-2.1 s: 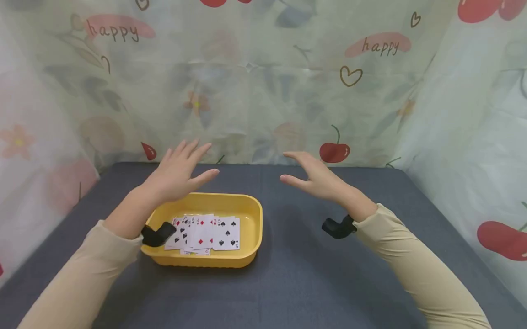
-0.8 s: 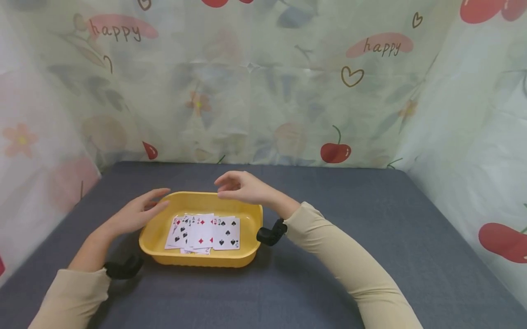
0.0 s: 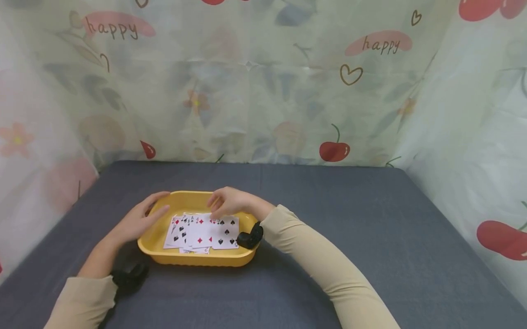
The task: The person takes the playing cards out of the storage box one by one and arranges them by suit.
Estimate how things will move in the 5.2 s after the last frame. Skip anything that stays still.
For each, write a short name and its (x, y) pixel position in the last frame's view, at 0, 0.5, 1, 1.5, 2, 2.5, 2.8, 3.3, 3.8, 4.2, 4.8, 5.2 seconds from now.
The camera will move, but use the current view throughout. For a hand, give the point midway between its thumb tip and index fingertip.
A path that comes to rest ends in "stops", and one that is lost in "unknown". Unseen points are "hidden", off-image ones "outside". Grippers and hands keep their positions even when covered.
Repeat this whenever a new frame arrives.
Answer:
five of spades card: (226, 232) (226, 232) (225, 236) (221, 239) (212, 234) (214, 215) (226, 204) (256, 189) (280, 185) (274, 188) (270, 189) (270, 191)
right hand: (212, 211) (215, 218) (217, 224) (214, 228) (208, 219) (211, 201) (226, 187) (258, 176) (275, 174) (274, 179) (270, 181) (270, 183)

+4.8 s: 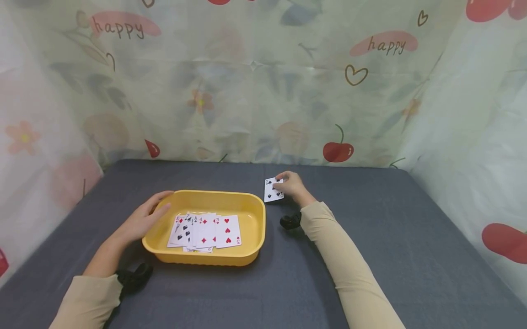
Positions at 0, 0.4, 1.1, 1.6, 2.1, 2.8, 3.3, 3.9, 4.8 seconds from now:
three of hearts card: (228, 230) (228, 230) (228, 230) (228, 230) (228, 230) (228, 230) (228, 230) (224, 238) (216, 232)
right hand: (273, 181) (273, 183) (273, 178) (246, 175) (220, 191) (215, 214) (214, 223) (216, 229) (212, 216)

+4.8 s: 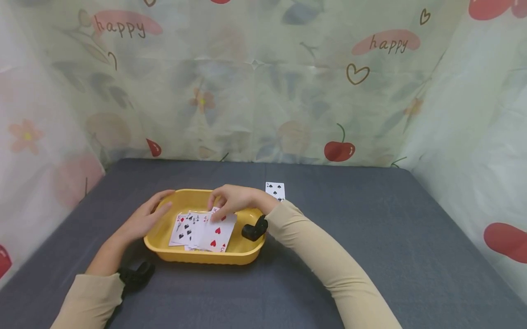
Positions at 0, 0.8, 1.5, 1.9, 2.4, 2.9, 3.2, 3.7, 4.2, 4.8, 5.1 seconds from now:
three of hearts card: (217, 231) (243, 200) (283, 187) (296, 185) (302, 187) (299, 191) (298, 192) stops
right hand: (214, 215) (245, 184) (276, 176) (292, 175) (299, 178) (297, 181) (297, 181) (298, 182) (299, 182) (296, 179) (279, 174)

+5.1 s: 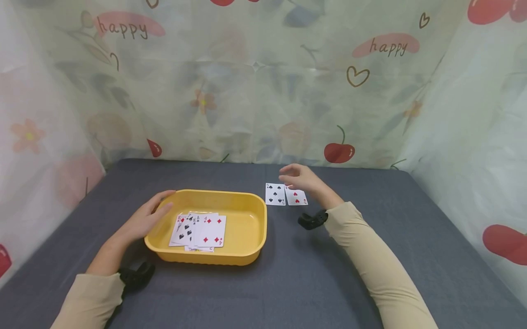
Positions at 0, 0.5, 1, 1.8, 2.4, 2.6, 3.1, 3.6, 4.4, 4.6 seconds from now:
four of diamonds card: (212, 230) (212, 230) (212, 230) (212, 230) (212, 230) (212, 231) (212, 234) (212, 235) (218, 210) (224, 206)
right hand: (280, 175) (249, 179) (222, 189) (208, 205) (210, 218) (212, 220) (212, 225) (213, 224) (219, 197) (226, 192)

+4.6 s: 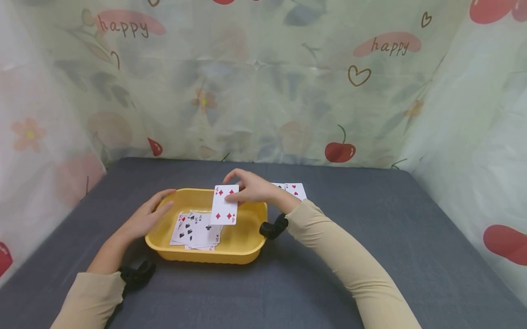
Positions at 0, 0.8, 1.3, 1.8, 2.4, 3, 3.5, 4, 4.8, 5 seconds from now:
four of diamonds card: (225, 205) (265, 191) (293, 184) (314, 186) (321, 192) stops
right hand: (227, 191) (268, 184) (294, 177) (315, 178) (322, 184) (320, 185) (324, 186) (301, 179) (232, 189) (220, 194)

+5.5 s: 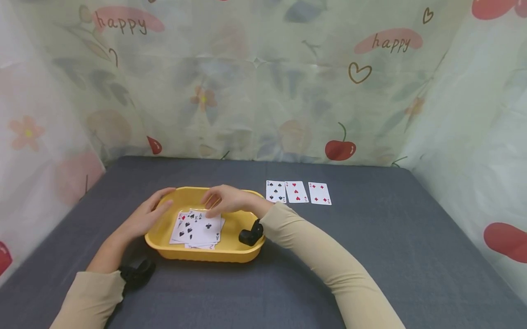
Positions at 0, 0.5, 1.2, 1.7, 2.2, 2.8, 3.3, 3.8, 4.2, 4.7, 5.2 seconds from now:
ace of clubs card: (208, 226) (208, 226) (208, 229) (207, 230) (207, 219) (211, 204) (221, 200) (239, 193) (260, 187) (279, 185) (296, 185)
right hand: (207, 208) (205, 213) (208, 221) (205, 217) (206, 205) (212, 191) (222, 190) (239, 184) (259, 181) (278, 180) (294, 179)

